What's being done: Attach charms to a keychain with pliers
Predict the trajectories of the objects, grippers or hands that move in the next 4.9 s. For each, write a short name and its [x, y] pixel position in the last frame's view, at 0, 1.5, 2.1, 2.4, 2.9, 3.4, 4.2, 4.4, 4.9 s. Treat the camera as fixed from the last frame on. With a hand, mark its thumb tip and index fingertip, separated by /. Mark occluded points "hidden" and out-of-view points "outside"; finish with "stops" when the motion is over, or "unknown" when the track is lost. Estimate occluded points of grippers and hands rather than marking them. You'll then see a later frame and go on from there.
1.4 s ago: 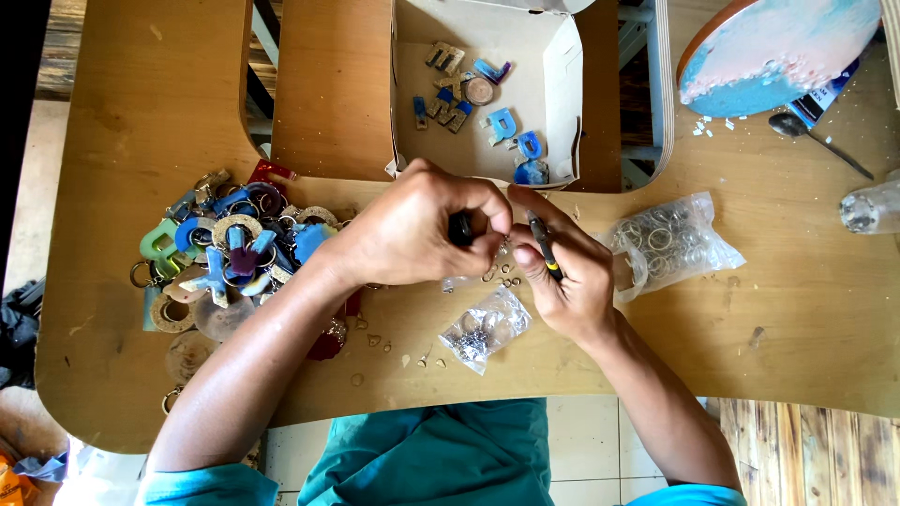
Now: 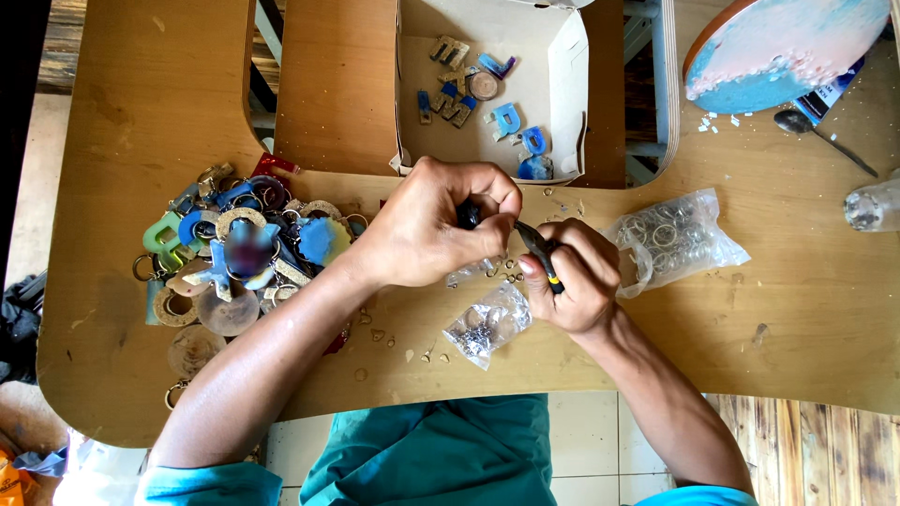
dark round resin charm: [470, 214] [515, 202] [504, 194] [509, 201] [518, 217] [514, 225] [453, 249] [426, 238] [427, 239]
black and yellow pliers: [541, 254] [561, 260] [560, 260] [560, 260] [564, 261] [565, 262] [543, 243] [552, 248] [561, 252]
metal key ring with chain: hidden [532, 238] [532, 242] [528, 244] [534, 242] [532, 243] [487, 221] [497, 223] [497, 223]
left hand: [511, 227]/[502, 232] [516, 218]/[516, 189] [500, 193]/[493, 164] [508, 217]/[489, 179] [512, 221]/[514, 210] [498, 217]/[518, 220] [446, 263]/[466, 225] [423, 247]/[442, 219] [421, 247]/[442, 213]
right hand: [523, 259]/[541, 271] [546, 270]/[552, 271] [545, 270]/[551, 271] [545, 270]/[551, 271] [548, 271]/[553, 267] [549, 270]/[555, 269] [536, 252]/[564, 261] [555, 261]/[562, 261] [588, 272]/[574, 265]

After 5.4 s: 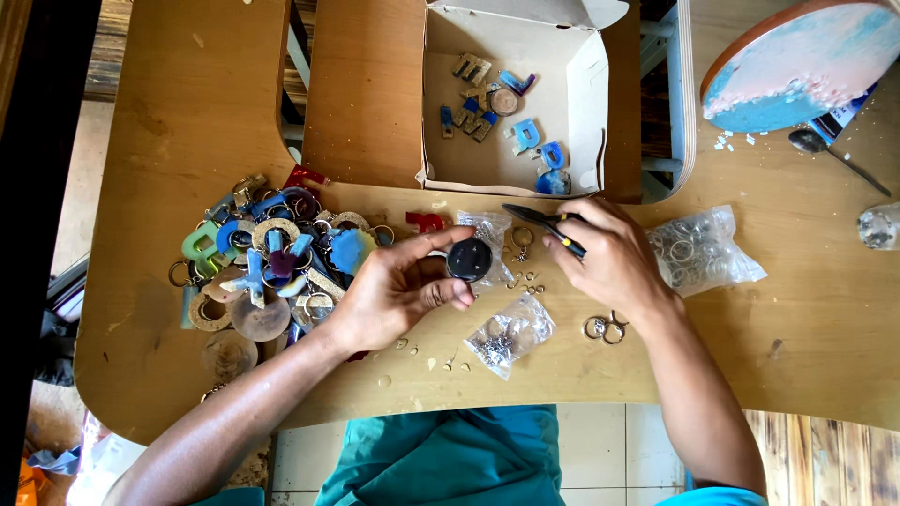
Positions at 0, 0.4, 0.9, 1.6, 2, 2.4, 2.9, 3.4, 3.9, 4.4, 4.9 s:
dark round resin charm: [470, 260] [474, 284] [481, 297] [477, 286] [466, 287] [482, 292] [489, 289] [491, 294] stops
black and yellow pliers: [551, 226] [542, 241] stops
left hand: [459, 292]/[472, 234] [469, 304]/[481, 254] [476, 307]/[475, 295] [473, 293]/[473, 286] [453, 272]/[459, 305] [450, 275]/[483, 274] [461, 291]/[480, 279] [468, 299]/[478, 284] [467, 301]/[486, 270] [459, 301]/[486, 261] [468, 305]/[486, 269]
right hand: [551, 241]/[557, 239] [532, 251]/[555, 253] [531, 256]/[556, 256] [498, 310]/[509, 258] [473, 310]/[469, 260] [482, 307]/[490, 281] [492, 299]/[500, 278] [489, 294]/[495, 278] [491, 297]/[497, 292] [505, 291]/[498, 296] [508, 292]/[500, 297]

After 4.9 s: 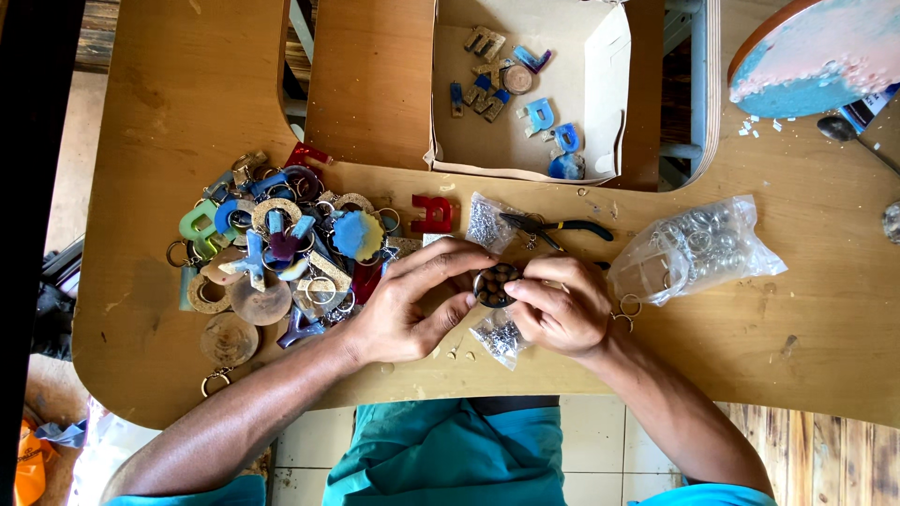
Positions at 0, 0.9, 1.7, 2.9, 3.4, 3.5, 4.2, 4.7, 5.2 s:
dark round resin charm: [496, 285] [492, 288] [484, 269] [491, 273] [495, 271] [494, 268] [494, 270] [500, 257] [600, 134]
left hand: [477, 293]/[497, 256] [482, 292]/[481, 277] [473, 279]/[476, 249] [472, 279]/[487, 255] [464, 269]/[480, 268] [463, 268]/[477, 269] [470, 278]/[478, 276] [472, 270]/[478, 272] [476, 274]/[485, 272]
right hand: [519, 279]/[510, 285] [488, 278]/[488, 272] [486, 288]/[502, 259] [497, 286]/[504, 255] [508, 275]/[510, 250] [508, 273]/[507, 248] [513, 261]/[509, 311] [520, 253]/[515, 299] [607, 122]/[622, 151]

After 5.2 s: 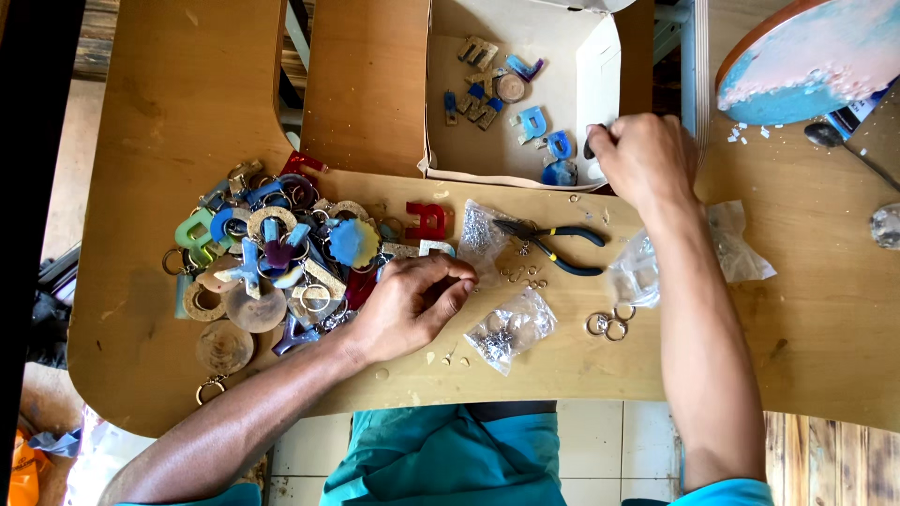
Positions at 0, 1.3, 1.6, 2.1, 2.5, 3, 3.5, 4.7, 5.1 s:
light blue letter charm: [532, 124] [524, 111] [528, 114] [524, 224] [500, 292] [448, 274] [425, 310] [420, 297] [415, 292]
small clear bag of eye screws: [481, 236] [481, 236] [481, 236] [481, 236] [481, 236] [481, 236] [483, 240] [470, 265] [461, 255]
left hand: [471, 282]/[479, 279] [472, 290]/[481, 282] [470, 287]/[482, 282] [467, 285]/[467, 257] [475, 292]/[478, 275] [417, 274]/[429, 259] [413, 288]/[432, 294] [430, 249]/[452, 272] [424, 240]/[451, 266]
right hand: [599, 131]/[614, 160] [523, 130]/[547, 101] [522, 132]/[537, 104] [515, 216]/[521, 217] [474, 281]/[481, 281] [485, 298]/[494, 269] [494, 263]/[497, 263] [504, 289]/[505, 297] [478, 305]/[472, 292]

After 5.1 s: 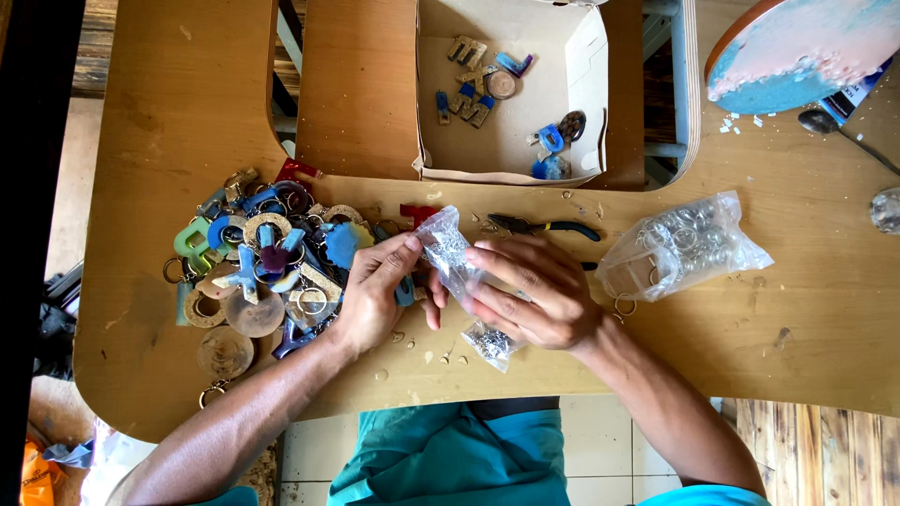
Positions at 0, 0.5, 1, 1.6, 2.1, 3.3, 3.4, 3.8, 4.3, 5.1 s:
light blue letter charm: [405, 291] hidden hidden hidden [423, 294] [429, 303] [428, 305] [426, 293] [452, 303] [458, 302]
small clear bag of eye screws: [451, 253] [473, 265] [470, 256] [474, 256] [475, 251] [460, 241] stops
left hand: [416, 240]/[444, 265] [442, 272]/[454, 302] [442, 272]/[449, 306] [444, 265]/[450, 303] [454, 291]/[447, 268] [471, 291]/[471, 284] [473, 293]/[475, 288] [465, 296]/[465, 293] [465, 336]/[476, 284] [473, 328]/[469, 285]
right hand: [470, 302]/[463, 290] [488, 273]/[486, 266] [481, 260]/[481, 254] [501, 262]/[495, 263] [504, 265]/[498, 261] [474, 288]/[471, 282] [473, 289]/[473, 284] [475, 291]/[465, 290] [486, 298]/[480, 298] [476, 301]/[476, 311]

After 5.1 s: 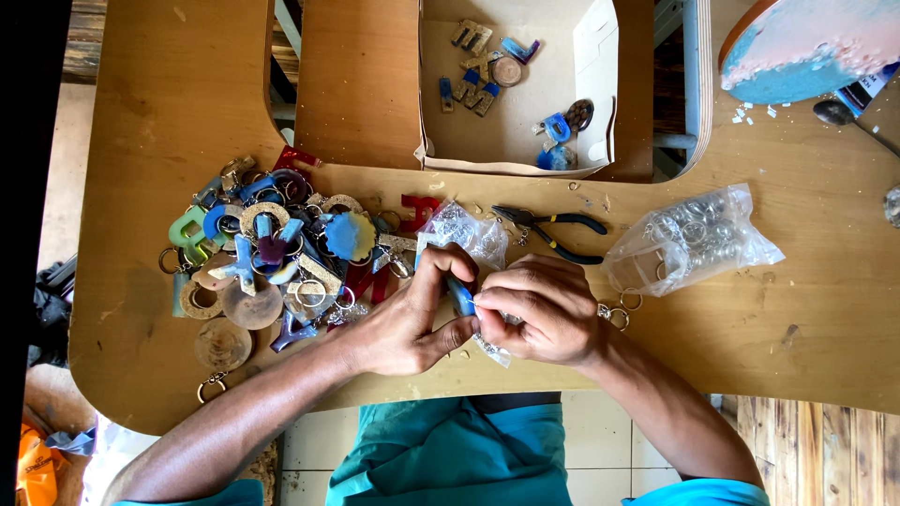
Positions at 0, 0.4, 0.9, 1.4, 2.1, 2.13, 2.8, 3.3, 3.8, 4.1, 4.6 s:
light blue letter charm: [461, 295] [459, 291] [460, 291] [463, 289] [466, 287] [467, 288] [472, 300] [472, 299] [470, 296] [472, 291] [476, 280]
left hand: [475, 322]/[473, 278] [475, 316]/[468, 272] [479, 310]/[473, 279] [480, 310]/[474, 278] [473, 301]/[473, 276] [473, 302]/[474, 276] [468, 305]/[482, 288] [468, 306]/[481, 289] [471, 295]/[483, 285] [469, 290]/[477, 283] [469, 283]/[483, 267]
right hand: [480, 295]/[480, 304] [486, 286]/[483, 298] [486, 284]/[485, 284] [489, 286]/[487, 283] [491, 289]/[490, 294] [493, 291]/[490, 295] [484, 309]/[488, 306] [480, 307]/[489, 308] [489, 297]/[492, 301] stops

